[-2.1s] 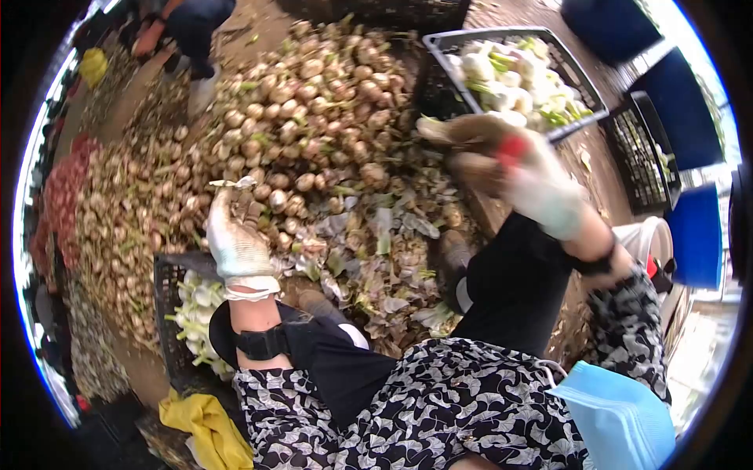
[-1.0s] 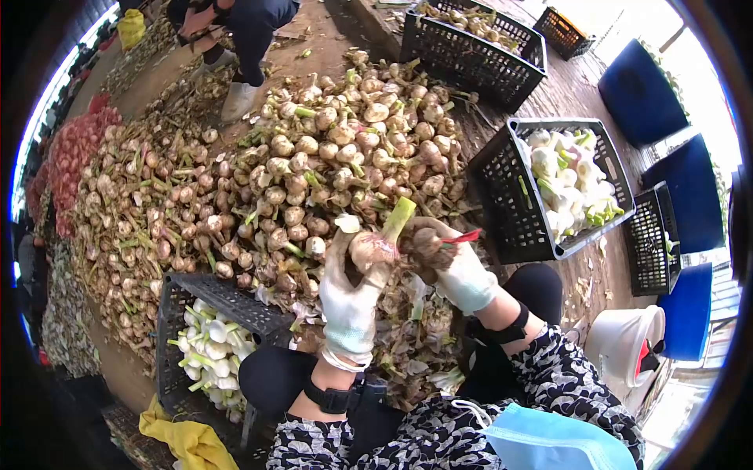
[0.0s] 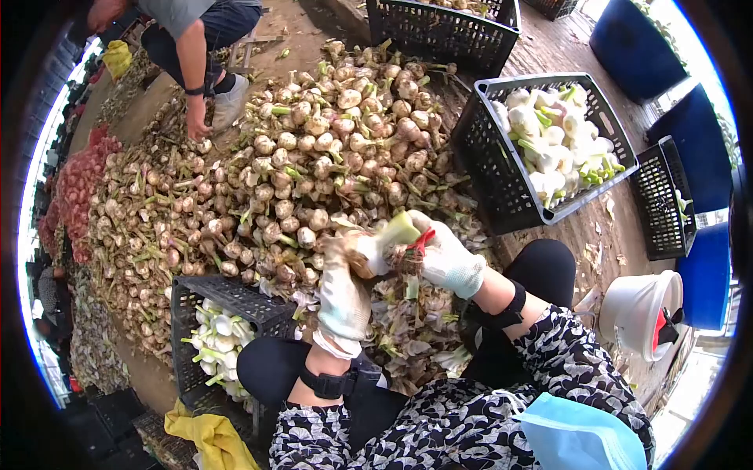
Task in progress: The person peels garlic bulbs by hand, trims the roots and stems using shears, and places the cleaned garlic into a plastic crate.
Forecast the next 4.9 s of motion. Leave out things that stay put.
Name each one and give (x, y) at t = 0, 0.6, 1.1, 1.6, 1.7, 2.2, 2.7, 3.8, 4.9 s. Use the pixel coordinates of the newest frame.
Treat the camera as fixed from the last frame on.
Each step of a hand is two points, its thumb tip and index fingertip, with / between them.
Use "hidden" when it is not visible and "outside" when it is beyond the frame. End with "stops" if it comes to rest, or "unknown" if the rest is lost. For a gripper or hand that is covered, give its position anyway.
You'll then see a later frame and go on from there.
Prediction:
garlic bulb with green stem: (367, 255) (366, 268) (369, 274) (383, 284) (376, 277) (372, 277) (370, 274) (379, 287) (356, 301)
small cutter with red grip: (419, 244) (427, 244) (436, 235) (425, 254) (432, 245) (437, 238) (431, 248) (422, 259) (425, 253)
left hand: (343, 253)/(347, 235) (388, 278)/(362, 239) (384, 291)/(365, 241) (386, 299)/(373, 248) (379, 293)/(370, 245) (376, 288)/(358, 243) (374, 289)/(353, 245) (392, 306)/(372, 256) (335, 285)/(355, 247)
right hand: (394, 247)/(388, 238) (401, 240)/(401, 233) (395, 248)/(393, 239) (391, 266)/(393, 256) (398, 260)/(399, 251) (406, 249)/(401, 248) (401, 264)/(398, 262) (410, 236)/(404, 254) (399, 267)/(378, 265)

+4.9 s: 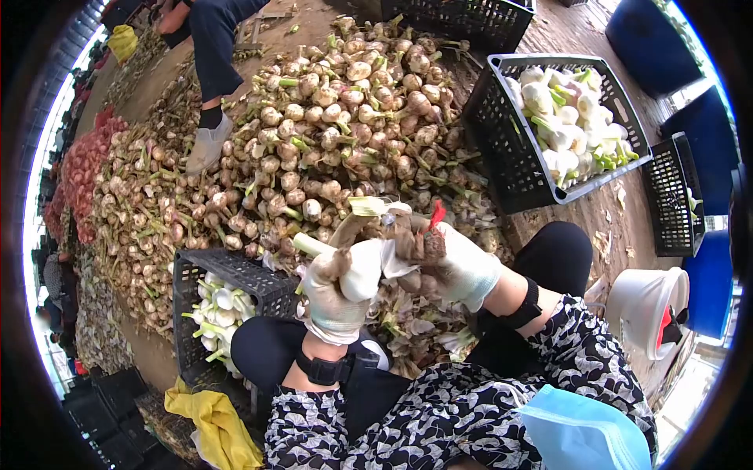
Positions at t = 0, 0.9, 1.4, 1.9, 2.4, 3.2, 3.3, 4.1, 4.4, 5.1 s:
garlic bulb with green stem: (359, 269) (353, 256) (340, 249) (381, 254) (588, 126) hidden hidden hidden hidden hidden
garlic bulb with green stem: hidden hidden hidden hidden hidden hidden (438, 210) (409, 232) (407, 233) (395, 226)
small cutter with red grip: (434, 220) (406, 251) (413, 283) (400, 261) (609, 169) (471, 186) (453, 189) (470, 212) (465, 219) (445, 230)
left hand: (337, 250)/(360, 213) (325, 232)/(345, 222) (314, 218)/(325, 209) (351, 225)/(363, 215) (349, 218)/(368, 218) (348, 225)/(353, 213) (347, 224)/(354, 211) (435, 248)/(390, 202) (445, 253)/(384, 203) (391, 231)/(394, 214)
right hand: (406, 233)/(383, 231) (382, 250)/(376, 221) (423, 280)/(410, 276) (387, 267)/(383, 215) (597, 142)/(579, 120) (472, 227)/(479, 224) (438, 198)/(427, 201) (432, 215)/(424, 207) (427, 220)/(423, 207) (435, 226)/(427, 206)

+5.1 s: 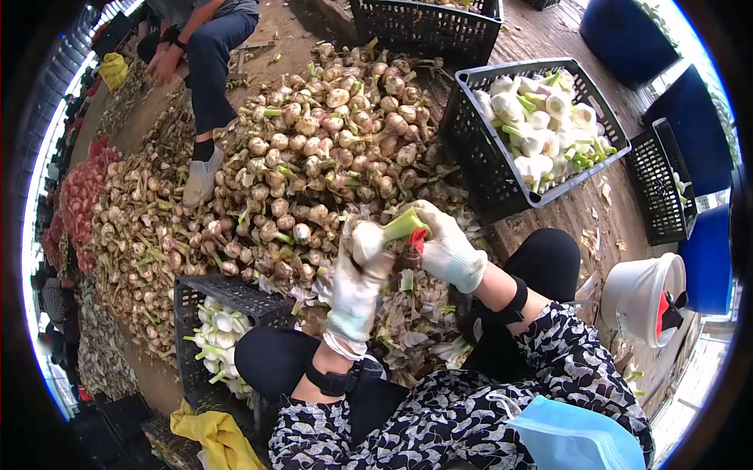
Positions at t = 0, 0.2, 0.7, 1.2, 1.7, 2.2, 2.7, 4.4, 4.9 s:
garlic bulb with green stem: (368, 241) (368, 252) (374, 262) (377, 270) (381, 267) (357, 269) (348, 274) (582, 90) hidden
small cutter with red grip: (416, 241) (434, 224) (429, 211) (430, 232) (407, 256) (403, 249) (423, 213) (626, 108) (433, 179)
left hand: (362, 246)/(368, 229) (367, 265)/(375, 231) (371, 277)/(362, 228) (387, 288)/(359, 236) (393, 285)/(370, 236) (335, 248)/(344, 238) (314, 240)/(341, 234) (302, 247)/(317, 231) (316, 247)/(325, 238)
right hand: (407, 238)/(398, 220) (406, 247)/(400, 234) (424, 213)/(417, 207) (387, 247)/(389, 233) (401, 251)/(407, 240) (382, 254)/(384, 243) (410, 220)/(400, 215) (599, 82)/(577, 75) (430, 181)/(434, 176)

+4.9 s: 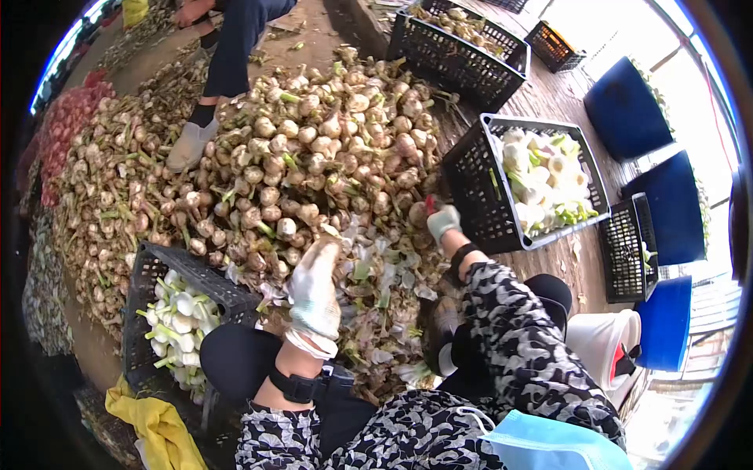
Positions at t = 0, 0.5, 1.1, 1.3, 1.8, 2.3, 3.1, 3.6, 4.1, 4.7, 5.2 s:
garlic bulb with green stem: (420, 214) (389, 259) (398, 255) (390, 255) (389, 261) (391, 263) (396, 273) (395, 276) (390, 277) (384, 264) (384, 269)
small cutter with red grip: (429, 206) (484, 232) (448, 246) (427, 254) (458, 227) (451, 228) (431, 271) (451, 237) (435, 260) (422, 272) (423, 248)
left hand: (326, 245)/(336, 238) (380, 261)/(386, 235) (413, 280)/(396, 224) (380, 255)/(386, 230) (388, 262)/(374, 234) (402, 285)/(382, 237) (404, 292)/(395, 238) (394, 301)/(386, 237) (388, 295)/(388, 240) (398, 279)/(383, 233) (385, 260)/(374, 232)
right hand: (426, 207)/(430, 203) (449, 249)/(438, 213) (419, 249)/(413, 237) (421, 244)/(416, 229) (433, 241)/(421, 233) (444, 229)/(433, 221) (424, 256)/(423, 249) (413, 258)/(404, 242) (420, 267)/(421, 268) (407, 267)/(407, 249) (413, 256)/(405, 245)

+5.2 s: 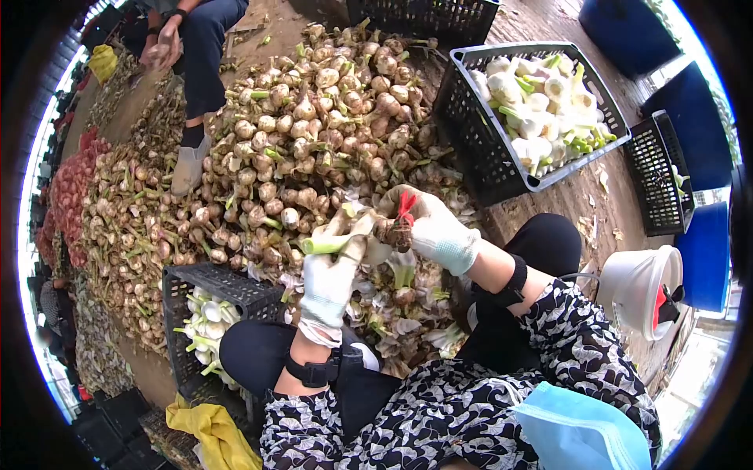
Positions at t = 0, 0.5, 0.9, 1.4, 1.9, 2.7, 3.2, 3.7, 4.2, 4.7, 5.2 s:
garlic bulb with green stem: (362, 244) (351, 245) (337, 257) (513, 81) hidden hidden hidden hidden hidden hidden hidden
garlic bulb with green stem: hidden hidden hidden hidden hidden (376, 232) (369, 239) (388, 240) (368, 234) (376, 254) (360, 258)
small cutter with red grip: (404, 213) (399, 217) (406, 218) (550, 137) (515, 165) (440, 220) (403, 229) (409, 221) (401, 239) (411, 220) (411, 247)
left hand: (356, 236)/(344, 209) (319, 247)/(326, 217) (293, 228)/(312, 215) (283, 228)/(300, 217) (296, 232)/(308, 224) (346, 231)/(368, 208) (384, 258)/(345, 216) (401, 254)/(373, 212) (372, 238)/(350, 210) (401, 268)/(367, 224) (366, 280)/(348, 220)
right hand: (394, 224)/(384, 214) (390, 200)/(382, 199) (394, 227)/(380, 187) (430, 196)/(423, 184) (401, 301)/(396, 296) (402, 226)/(389, 208) (381, 224)/(384, 213) (402, 232)/(396, 215) (402, 227)/(396, 210) (421, 222)/(407, 212) (411, 250)/(403, 237)

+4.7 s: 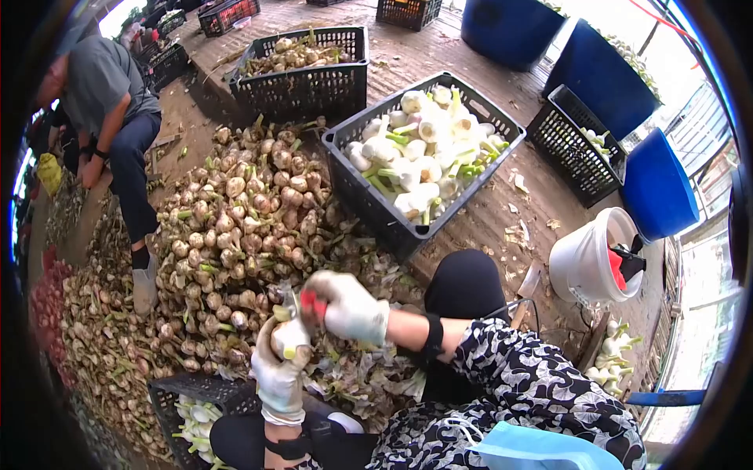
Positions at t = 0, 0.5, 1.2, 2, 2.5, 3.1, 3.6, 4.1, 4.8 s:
garlic bulb with green stem: (289, 340) (276, 346) (285, 358) (273, 362) (275, 352) (266, 354) hidden hidden hidden
peeled white garlic bulb: hidden hidden hidden hidden hidden hidden hidden (411, 103) (314, 263)
small cutter with red grip: (312, 304) (329, 322) (306, 326) (311, 313) (298, 336) (297, 354) (441, 130) (443, 92) (357, 232)
left hand: (307, 346)/(279, 316) (284, 362)/(261, 318) (270, 353)/(270, 316) (250, 355)/(248, 316) (255, 335)/(247, 320) (238, 347)/(243, 318) (246, 331)/(257, 318) (263, 329)/(270, 315) (257, 347)/(265, 330)
right hand: (321, 304)/(307, 299) (330, 326)/(321, 316) (282, 335)/(281, 334) (304, 319)/(306, 317) (282, 344)/(279, 327) (280, 359)/(258, 316) (431, 144)/(429, 120) (421, 100)/(410, 99) (340, 225)/(305, 252)

